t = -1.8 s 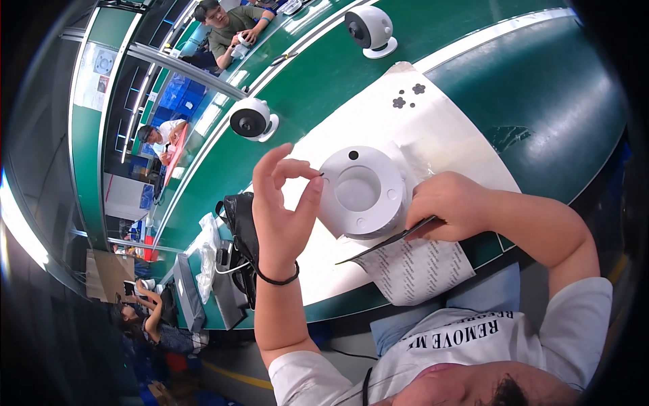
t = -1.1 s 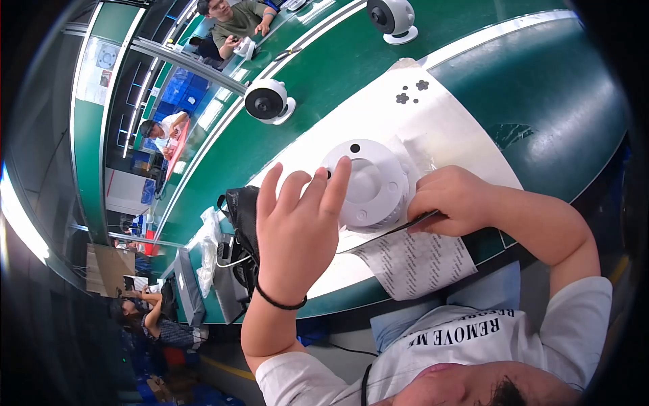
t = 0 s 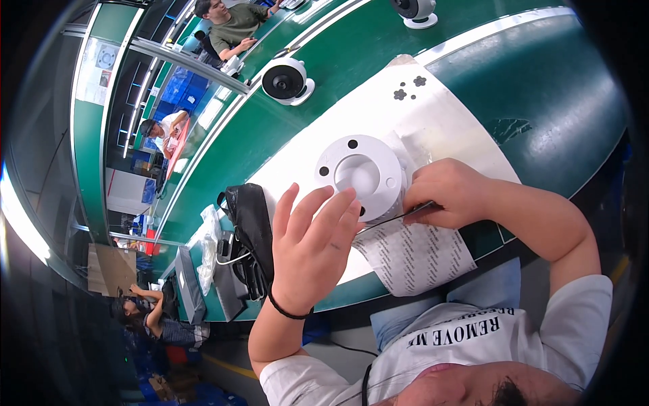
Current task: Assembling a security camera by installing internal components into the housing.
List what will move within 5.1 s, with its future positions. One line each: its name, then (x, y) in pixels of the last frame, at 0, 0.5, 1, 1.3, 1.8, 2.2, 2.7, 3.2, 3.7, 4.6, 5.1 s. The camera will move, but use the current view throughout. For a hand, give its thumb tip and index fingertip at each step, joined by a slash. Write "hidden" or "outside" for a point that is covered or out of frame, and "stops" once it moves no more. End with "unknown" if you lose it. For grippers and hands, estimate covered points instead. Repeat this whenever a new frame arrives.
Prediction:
white round security camera: (365, 179) (365, 179) (365, 179) (359, 181) (359, 183) (359, 187) (348, 194) (352, 188) (355, 187) (355, 182) (356, 181)
white round security camera: (414, 9) (414, 9) (414, 9) (414, 9) (414, 9) outside outside outside (489, 32) stops
black adhesive pad sheet with white printed backing: (416, 254) (469, 193) (461, 160) (461, 160) (461, 160) (461, 160) (461, 160) (461, 160) (461, 160) (462, 164) (467, 193)
small black round foot pad: (323, 171) (323, 171) (323, 171) (321, 173) (322, 174) (321, 184) (305, 186) (313, 181) stops
left hand: (353, 224)/(352, 209) (356, 216)/(362, 205) (359, 227)/(358, 218) (365, 236)/(363, 232) (365, 231)/(364, 226) (358, 238)/(360, 243) (338, 233)/(333, 240) (348, 225)/(348, 227) (348, 220)/(359, 220) (351, 215)/(358, 214) (349, 216)/(358, 213)
right hand: (413, 222)/(413, 211) (471, 127)/(472, 124) (424, 67)/(426, 57) (441, 28)/(446, 19) (448, 27)/(455, 18) (453, 21)/(459, 11) (458, 22)/(466, 11) (477, 37)/(481, 28) (460, 78)/(467, 78) (438, 84)/(435, 71) (484, 99)/(471, 107)

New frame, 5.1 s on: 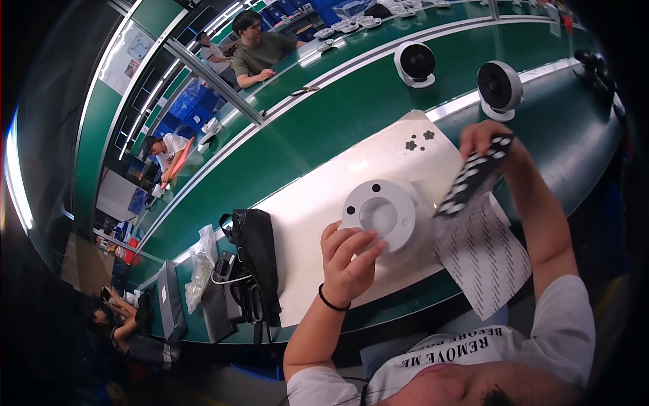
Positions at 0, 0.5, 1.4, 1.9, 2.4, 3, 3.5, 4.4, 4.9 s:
black adhesive pad sheet with white printed backing: (479, 225) (457, 253) (454, 252) (450, 254) (447, 257) (450, 260) (460, 276) (456, 267) (455, 262)
left hand: (370, 248)/(383, 244) (372, 289)/(372, 243) (402, 267)/(389, 251) (392, 262)/(379, 251) (384, 261)/(379, 250) (384, 281)/(379, 281) (386, 238)/(389, 230) (393, 238)/(396, 227) (380, 248)/(357, 212)
right hand: (494, 147)/(484, 154) (455, 221)/(458, 225) (439, 230)/(443, 228) (433, 229)/(434, 229) (433, 231)/(434, 230) (442, 234)/(441, 236) (450, 259)/(448, 264) (441, 235)/(441, 240) (440, 229)/(442, 230)

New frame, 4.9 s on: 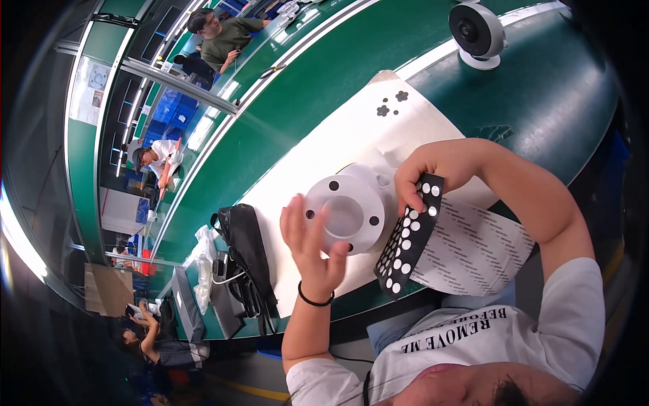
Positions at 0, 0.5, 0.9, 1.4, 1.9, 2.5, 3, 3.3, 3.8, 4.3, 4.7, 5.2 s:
white round security camera: (350, 208) (346, 209) (341, 209) (345, 209) (327, 218) (249, 127) (288, 98) stops
white round security camera: (477, 33) (477, 33) (477, 33) (477, 33) (477, 33) (477, 33) (477, 33) (477, 33) (483, 35) (451, 56) (325, 193) (331, 207)
black adhesive pad sheet with white printed backing: (446, 242) (441, 244) (434, 247) (428, 249) (431, 253) (436, 251) (434, 247) (434, 246) (421, 245) (419, 256) (417, 258) (381, 259)
left hand: (352, 240)/(320, 204) (336, 244)/(316, 206) (339, 239)/(326, 210) unknown
right hand: (421, 210)/(423, 212) (425, 215)/(401, 212) (420, 226)/(384, 223) (421, 230)/(387, 224) (415, 221)/(388, 219) (401, 225)/(385, 215) (395, 221)/(380, 210) (398, 212)/(379, 204) (452, 89)/(458, 74) (448, 61)/(444, 48) (337, 147)/(322, 127) (398, 182)/(377, 151)

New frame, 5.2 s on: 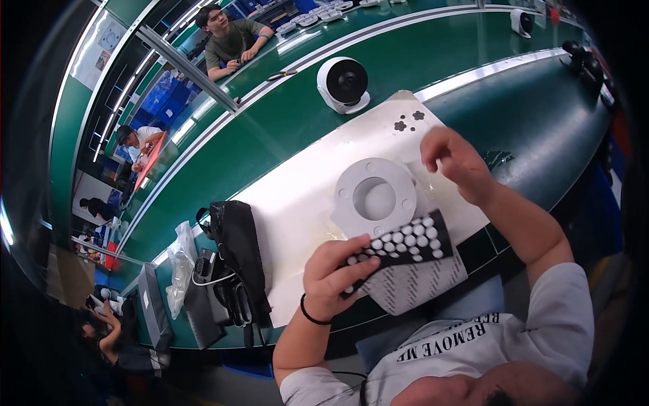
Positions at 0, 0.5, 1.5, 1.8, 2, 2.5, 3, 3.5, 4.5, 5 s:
black adhesive pad sheet with white printed backing: (408, 259) (404, 254) (407, 259) (406, 261) (408, 262) (411, 262) (415, 262) (410, 270) (415, 274) (418, 271)
small black round foot pad: hidden hidden hidden hidden hidden hidden hidden hidden (372, 165) (388, 142)
left hand: (365, 275)/(375, 259) (383, 297)/(380, 260) (388, 282)/(374, 247) (385, 276)/(371, 254) (385, 277)/(371, 257) (389, 278)/(379, 257) (383, 272)/(383, 255) (384, 276)/(382, 267) (357, 170)/(350, 150) (344, 186)/(378, 153)
right hand: (439, 180)/(415, 153) (430, 251)/(417, 211) (428, 266)/(420, 225) (428, 262)/(421, 225) (427, 260)/(428, 237) (425, 258)/(416, 240) (419, 255)/(413, 240) (416, 264)/(411, 252) (410, 264)/(400, 249) (411, 262)/(404, 247)

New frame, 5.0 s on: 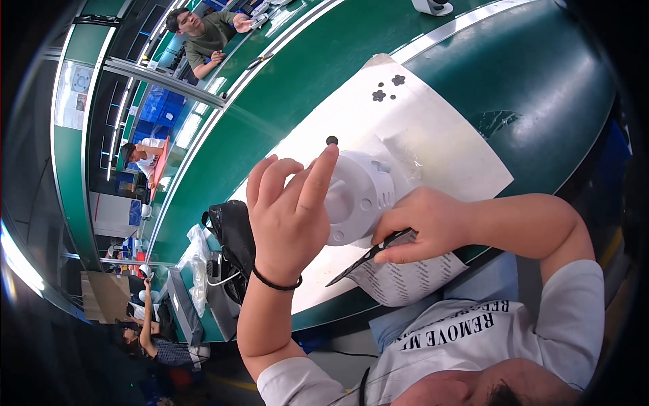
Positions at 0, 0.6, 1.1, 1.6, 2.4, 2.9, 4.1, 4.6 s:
black adhesive pad sheet with white printed backing: (398, 270) (399, 272) (398, 273) (421, 284) (542, 318) (489, 291) (413, 286) (405, 287)
small black round foot pad: (314, 153) (321, 167) stops
small black round foot pad: (332, 140) (297, 197) stops
left hand: (304, 189)/(330, 149) (293, 201)/(288, 199) (292, 213)/(293, 200) (315, 304)/(314, 281) (418, 306)/(419, 282) (440, 281)/(442, 264) (390, 306)/(384, 291) (385, 311)/(380, 299)
right hand: (387, 262)/(384, 242) (386, 252)/(386, 244) (384, 249)/(387, 239) (429, 256)/(420, 252) (597, 257)/(587, 274) (547, 222)/(526, 196) (456, 312)/(479, 266) (453, 321)/(442, 242)

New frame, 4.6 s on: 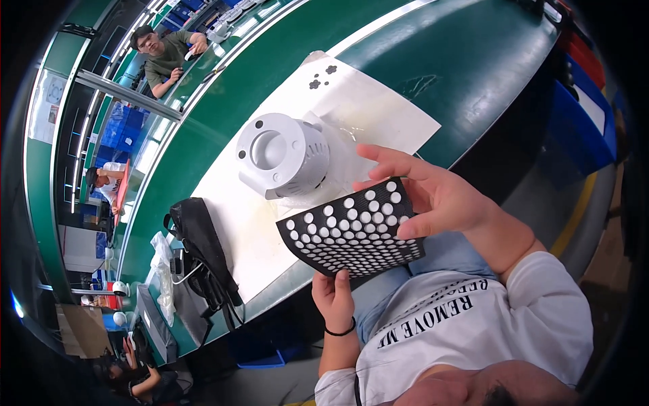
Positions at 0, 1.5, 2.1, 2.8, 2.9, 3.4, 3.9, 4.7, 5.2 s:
black adhesive pad sheet with white printed backing: (353, 231) (378, 253) (372, 264) (375, 266) (376, 266) (356, 219) (369, 230) (381, 241) (381, 248)
left hand: (343, 272)/(336, 262) (368, 237)/(364, 220) (364, 239)/(365, 234) (367, 238)/(369, 234) (368, 240)/(370, 232) (344, 220)/(331, 196) (348, 222)/(336, 195) (371, 234)/(368, 209) (372, 231)/(370, 217)
right hand: (404, 237)/(369, 163) (377, 244)/(386, 224) (379, 255)/(390, 231) (383, 252)/(389, 232) (383, 249)/(389, 230) (378, 219)/(364, 195) (375, 226)/(388, 215) (379, 238)/(388, 218) (380, 237)/(385, 223)

